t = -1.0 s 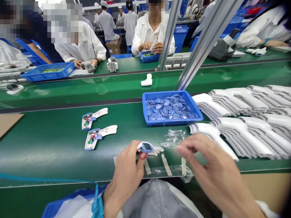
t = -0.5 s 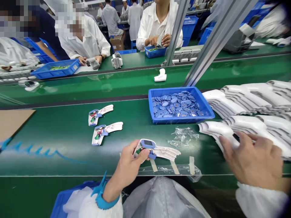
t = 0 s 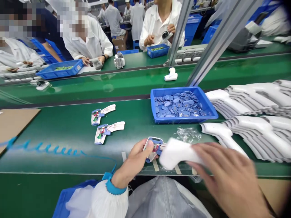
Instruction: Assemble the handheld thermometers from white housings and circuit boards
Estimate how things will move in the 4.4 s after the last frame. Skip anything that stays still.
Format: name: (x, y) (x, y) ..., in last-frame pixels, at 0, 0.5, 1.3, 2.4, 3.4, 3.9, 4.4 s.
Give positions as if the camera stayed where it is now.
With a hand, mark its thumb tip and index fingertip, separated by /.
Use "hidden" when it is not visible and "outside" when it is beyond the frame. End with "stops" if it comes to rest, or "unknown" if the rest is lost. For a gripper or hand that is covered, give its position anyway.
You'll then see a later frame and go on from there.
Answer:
thermometer body with circuit board: (155, 148) (162, 155) (157, 152) (139, 136) (156, 138) (156, 147) (153, 152)
white housing half: (199, 144) (163, 160) (155, 154) (138, 136) (156, 139) (156, 148) (154, 154)
blue oval end cap: hidden hidden hidden (164, 101) (164, 134) (173, 148) (174, 163)
left hand: (154, 140)/(159, 147) (164, 163)/(161, 151) (164, 161)/(160, 155) (146, 135)/(141, 135) (161, 142)/(156, 144) (147, 135)/(143, 147) (136, 136)/(141, 146)

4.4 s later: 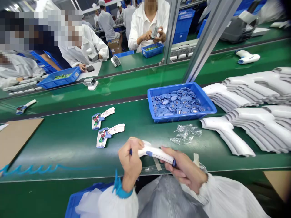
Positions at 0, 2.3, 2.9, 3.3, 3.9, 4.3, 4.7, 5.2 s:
thermometer body with circuit board: (152, 153) (201, 74) stops
thermometer body with circuit board: (101, 117) (121, 120) (149, 134) (151, 144) (155, 145) (157, 145) (149, 139) (131, 140)
white housing half: (154, 154) (201, 74) stops
white housing half: (223, 127) (223, 127) (223, 127) (223, 127) (223, 127) (220, 126) (192, 131) (183, 132)
left hand: (134, 138)/(141, 147) (124, 121)/(117, 120) (150, 137)/(144, 135) (150, 142)/(146, 142) (154, 141)/(152, 142) (156, 142)/(155, 139) (148, 136)/(147, 136) (129, 138)/(128, 135)

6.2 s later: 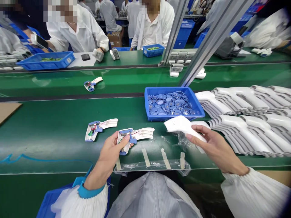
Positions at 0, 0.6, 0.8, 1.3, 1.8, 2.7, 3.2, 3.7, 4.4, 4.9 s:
thermometer body with circuit board: (133, 137) (145, 146) (145, 146) (161, 139) (161, 142) (151, 163) (150, 158) (131, 140) (138, 134) (145, 140)
thermometer body with circuit board: (92, 84) (92, 84) (92, 84) (113, 80) (115, 96) (111, 107) stops
white housing half: (184, 127) (146, 150) (146, 149) (159, 142) (159, 144) (149, 165) (149, 159) (132, 141) (138, 134) (145, 140)
blue oval end cap: hidden hidden hidden hidden hidden hidden hidden (156, 103) (147, 124) (155, 129)
left hand: (132, 134)/(132, 134) (148, 154)/(145, 140) (147, 156)/(145, 141) (118, 93)/(117, 90) (109, 103)/(111, 104) (158, 175)/(156, 167) (157, 166)/(150, 159) (125, 146)/(127, 137) (140, 135)/(138, 129) (150, 140)/(150, 136)
right hand: (186, 134)/(187, 129) (149, 154)/(152, 149) (149, 155)/(149, 151) (161, 142)/(165, 156) (163, 145)/(157, 144) (150, 142)/(157, 160) (149, 137)/(152, 154) (155, 105)/(154, 105) (150, 122)/(148, 123) (155, 130)/(149, 129)

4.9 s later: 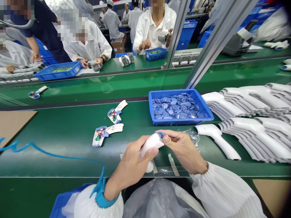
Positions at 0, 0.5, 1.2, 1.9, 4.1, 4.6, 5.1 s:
thermometer body with circuit board: (151, 146) (148, 147) (149, 148) (151, 156) (197, 87) stops
thermometer body with circuit board: (38, 93) (38, 93) (38, 93) (38, 93) (93, 75) (167, 150) (161, 149)
white housing half: (151, 146) (148, 147) (149, 148) (151, 157) (197, 87) stops
blue oval end cap: (161, 134) (158, 139) (157, 139) (170, 160) hidden hidden hidden
left hand: (156, 147)/(156, 142) (154, 147)/(155, 143) (153, 147)/(153, 143) (146, 138)/(140, 153) (97, 83)/(94, 85) (154, 159)/(156, 162) (164, 153)/(157, 144)
right hand: (160, 136)/(155, 134) (159, 142)/(153, 135) (161, 138)/(153, 134) (157, 155)/(155, 155) (161, 141)/(156, 138) (173, 157)/(166, 161) (170, 145)/(166, 140)

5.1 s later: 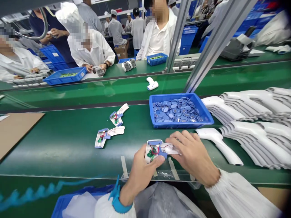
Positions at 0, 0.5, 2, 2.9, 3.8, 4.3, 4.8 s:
thermometer body with circuit board: (159, 150) (156, 141) (154, 146) (143, 156) (145, 161) (147, 150) (145, 146)
white housing half: (217, 139) (217, 139) (166, 155) (148, 156) (152, 158) (152, 149) (147, 148)
left hand: (163, 155)/(157, 147) (148, 147)/(152, 145) (153, 140)/(158, 145) (151, 159)/(151, 154) (155, 158)/(156, 154) (159, 155)/(154, 151) (141, 151)/(141, 143)
right hand: (169, 148)/(165, 142) (174, 146)/(174, 152) (176, 158)/(177, 151) (142, 131)/(150, 148) (143, 137)/(152, 151) (148, 134)/(152, 146) (158, 114)/(156, 113)

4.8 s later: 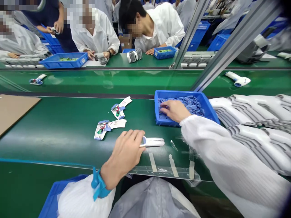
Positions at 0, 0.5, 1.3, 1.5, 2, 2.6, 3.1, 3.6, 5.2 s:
thermometer body with circuit board: (149, 142) (144, 136) (154, 142) (157, 141) (156, 148) (154, 149) (146, 137) (155, 76) (155, 76)
white housing half: (149, 144) (144, 136) (154, 142) (157, 141) (156, 149) (154, 151) (146, 137) (155, 76) (155, 76)
blue oval end cap: (162, 109) (159, 118) (164, 132) (165, 137) (171, 157) (167, 160) (154, 139) hidden hidden
clear plastic film scraps: (194, 145) (194, 145) (194, 145) (194, 145) (194, 145) (194, 145) (194, 145) (200, 134) hidden
left hand: (143, 146)/(144, 138) (147, 132)/(146, 137) (159, 142)/(159, 140) (158, 143)/(154, 143) (147, 130)/(143, 145) (140, 125)/(141, 140) (132, 118)/(124, 126) (136, 65)/(134, 73) outside
right hand: (163, 110)/(161, 109) (163, 115)/(157, 115) (162, 135)/(158, 129) (163, 139)/(158, 134) (157, 152)/(159, 153) (153, 151)/(153, 155) (190, 148)/(194, 139) (200, 136)/(196, 135) unknown

